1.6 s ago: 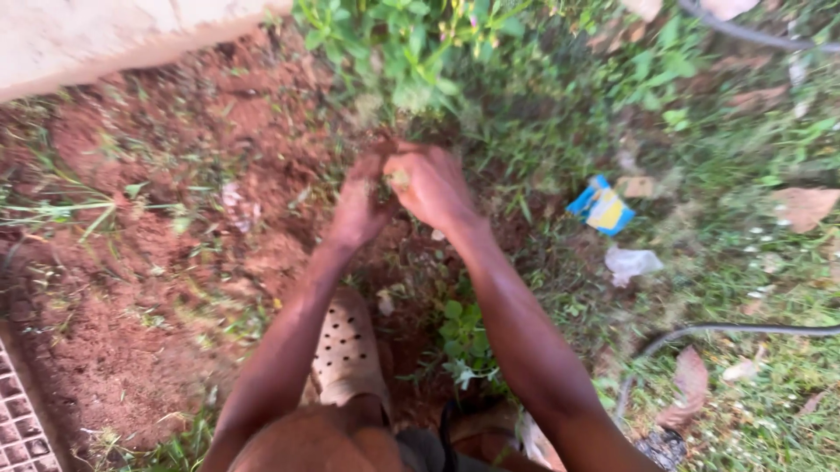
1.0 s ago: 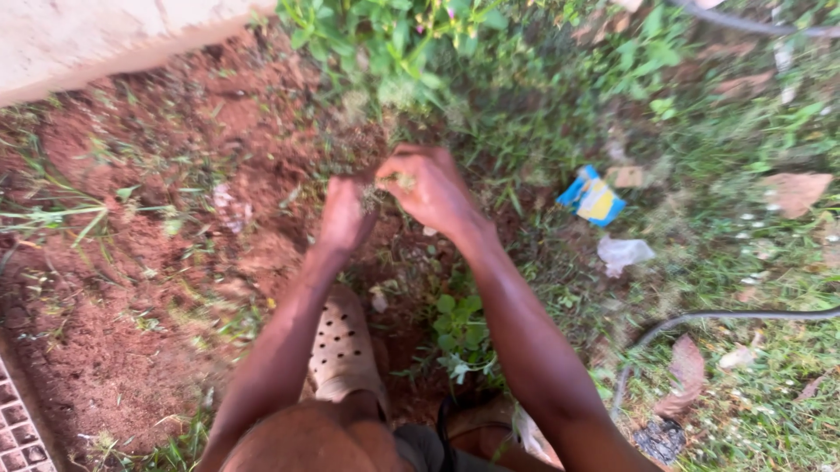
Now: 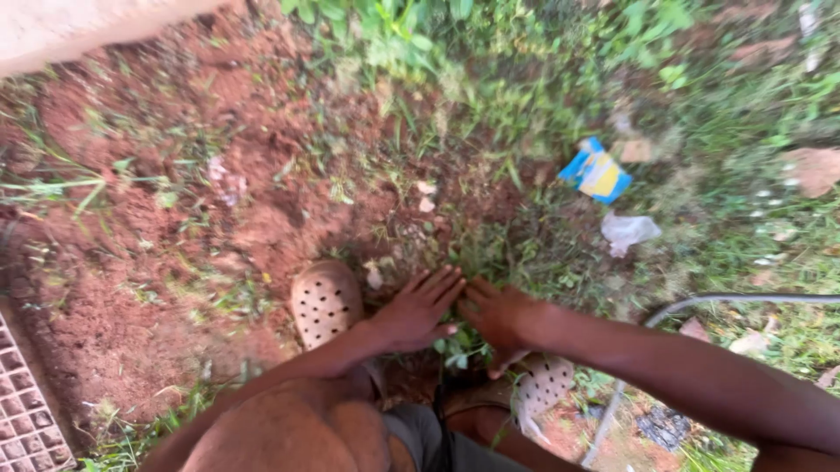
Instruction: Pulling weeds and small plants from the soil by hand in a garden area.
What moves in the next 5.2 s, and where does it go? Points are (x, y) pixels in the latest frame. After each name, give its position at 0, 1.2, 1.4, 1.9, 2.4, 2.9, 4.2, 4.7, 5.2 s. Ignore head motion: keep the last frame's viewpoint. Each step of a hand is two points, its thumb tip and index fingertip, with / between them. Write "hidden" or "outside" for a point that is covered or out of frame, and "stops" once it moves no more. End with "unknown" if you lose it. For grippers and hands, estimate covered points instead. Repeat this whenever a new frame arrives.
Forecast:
small weed clump with soil: hidden hidden hidden hidden hidden (372, 96) (453, 111) (429, 121) (408, 130)
left hand: (453, 324)/(459, 274) (364, 139)/(372, 136) (351, 154)/(355, 135) (325, 150)/(318, 129) (347, 122)/(336, 97) (348, 108)/(347, 102) (381, 171)/(385, 163) (358, 184)/(357, 164) (355, 154)/(353, 122)
right hand: (476, 366)/(451, 300) (388, 157)/(378, 117) (384, 149)/(367, 103) (366, 128)/(354, 104) (371, 104)/(361, 103) (354, 94)/(354, 78) (426, 107)/(425, 93) (373, 165)/(386, 100) (374, 142)/(362, 129)

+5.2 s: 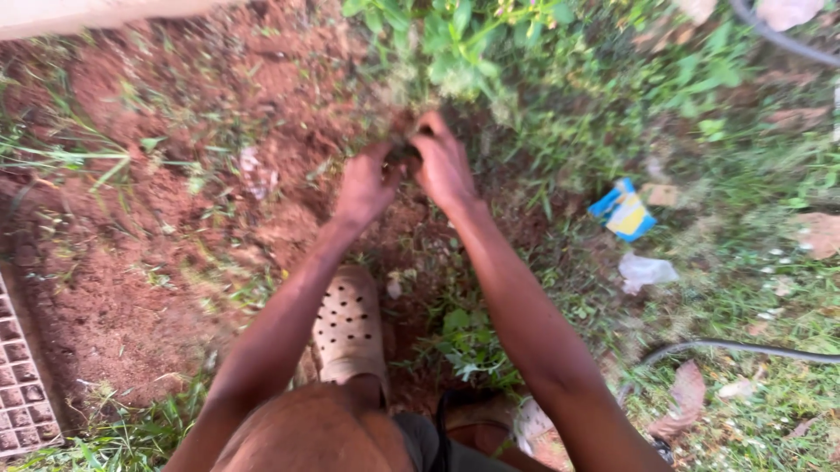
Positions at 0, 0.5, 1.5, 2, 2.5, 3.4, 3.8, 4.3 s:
small weed clump with soil: (452, 148) (430, 152) (468, 169) (463, 188) (494, 308) hidden hidden hidden
left hand: (396, 166)/(398, 133) (379, 169)/(392, 153) (415, 199)/(395, 129) (389, 194)/(396, 172) (406, 165)/(409, 159) (421, 173)/(421, 173) (426, 173)/(434, 170) (423, 175)/(432, 172)
right hand: (415, 155)/(405, 140) (429, 151)/(415, 147) (444, 173)/(443, 168) (458, 184)/(454, 177) (528, 344)/(504, 332) (432, 185)/(453, 145) (446, 161)/(427, 145) (454, 165)/(431, 150)

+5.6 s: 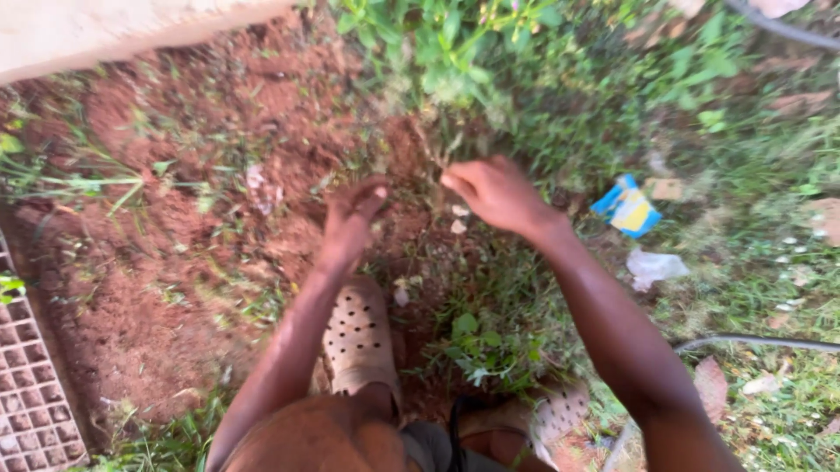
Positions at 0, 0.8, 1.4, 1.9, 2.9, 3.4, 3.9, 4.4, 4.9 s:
left hand: (380, 192)/(386, 178) (390, 199)/(386, 178) (358, 182)/(359, 175) (360, 186)/(362, 179) (442, 312)/(445, 270) (513, 380)/(518, 301) (612, 438)/(604, 357) (521, 385)/(522, 347) (485, 368)/(492, 328)
right hand: (448, 180)/(462, 194) (426, 222)/(424, 200) (372, 196)/(363, 170) (381, 192)/(374, 191) (607, 298)/(570, 273) outside/(763, 413) (688, 319)/(685, 294) outside outside

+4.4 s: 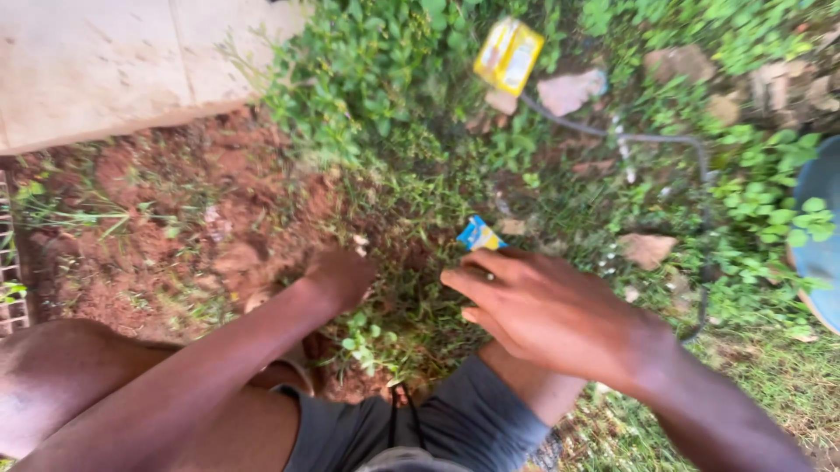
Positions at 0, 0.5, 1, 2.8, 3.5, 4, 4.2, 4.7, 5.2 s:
left hand: (346, 290)/(357, 275) (329, 284)/(341, 265) (328, 292)/(325, 281) (271, 308)/(269, 300) (316, 296)/(317, 284) (315, 289)/(329, 267) (322, 277)/(328, 266) (351, 209)/(351, 193) (403, 189)/(414, 176)
right hand: (473, 321)/(448, 277) (500, 219)/(480, 192) (243, 237)/(242, 209) unknown

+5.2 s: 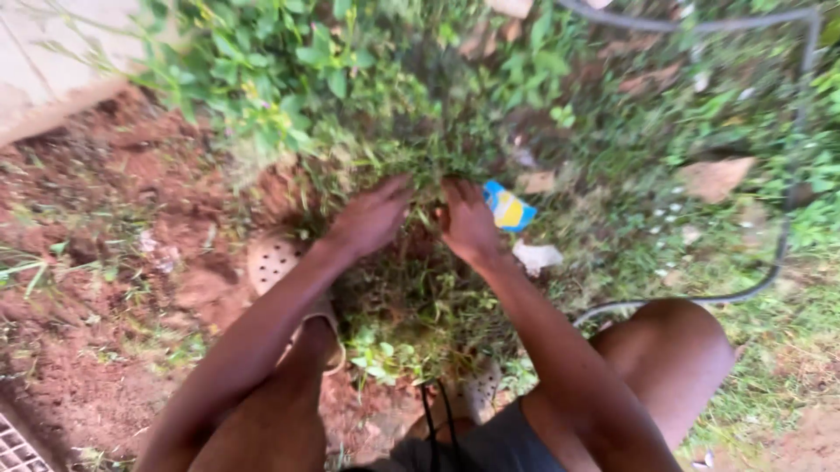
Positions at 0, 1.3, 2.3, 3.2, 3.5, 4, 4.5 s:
long-bladed grass tuft: (427, 207) (405, 192) (413, 208) (424, 208) (434, 208) (392, 317) (364, 312)
left hand: (400, 222)/(412, 197) (388, 179)/(383, 168) (401, 195)/(401, 197) (401, 240)/(401, 231) (357, 215)/(356, 206) (360, 254)/(358, 236) (360, 255)/(365, 242)
right hand: (440, 213)/(440, 186) (415, 183)/(414, 192) (426, 194)/(419, 195) (421, 212)/(425, 214) (433, 220)/(442, 209) (397, 315)/(401, 298) (372, 325)/(368, 315)

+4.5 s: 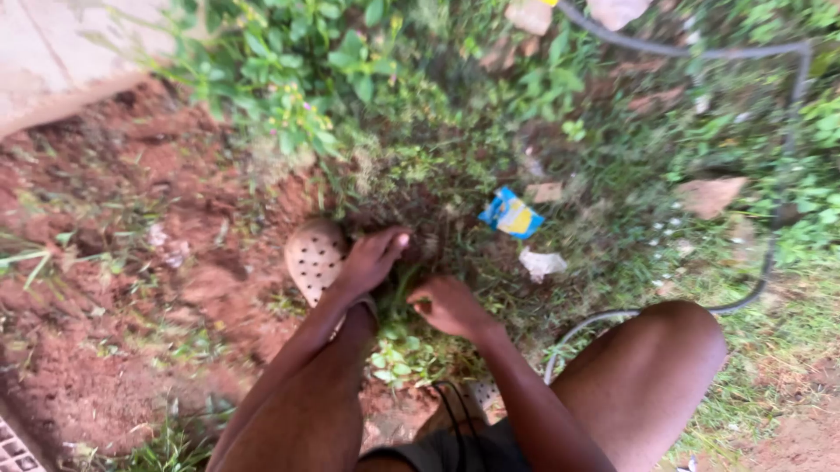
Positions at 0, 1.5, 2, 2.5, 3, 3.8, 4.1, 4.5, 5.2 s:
small leafy weed: hidden (407, 174) (408, 173) (439, 174) (420, 259) hidden hidden hidden hidden
left hand: (403, 243)/(406, 231) (380, 205)/(377, 179) (380, 207)/(377, 181) (380, 206)/(377, 181) (369, 205)/(371, 190) (314, 222)/(301, 199) (340, 214)/(314, 196) (327, 207)/(327, 202) (321, 201)/(318, 194)
right hand: (415, 310)/(409, 302) (409, 181)/(408, 159) (412, 191)/(414, 161) (427, 176)/(432, 172) (425, 260)/(424, 248) (376, 224)/(379, 181) (362, 219)/(364, 184) (355, 217)/(354, 200) (348, 187)/(321, 174)

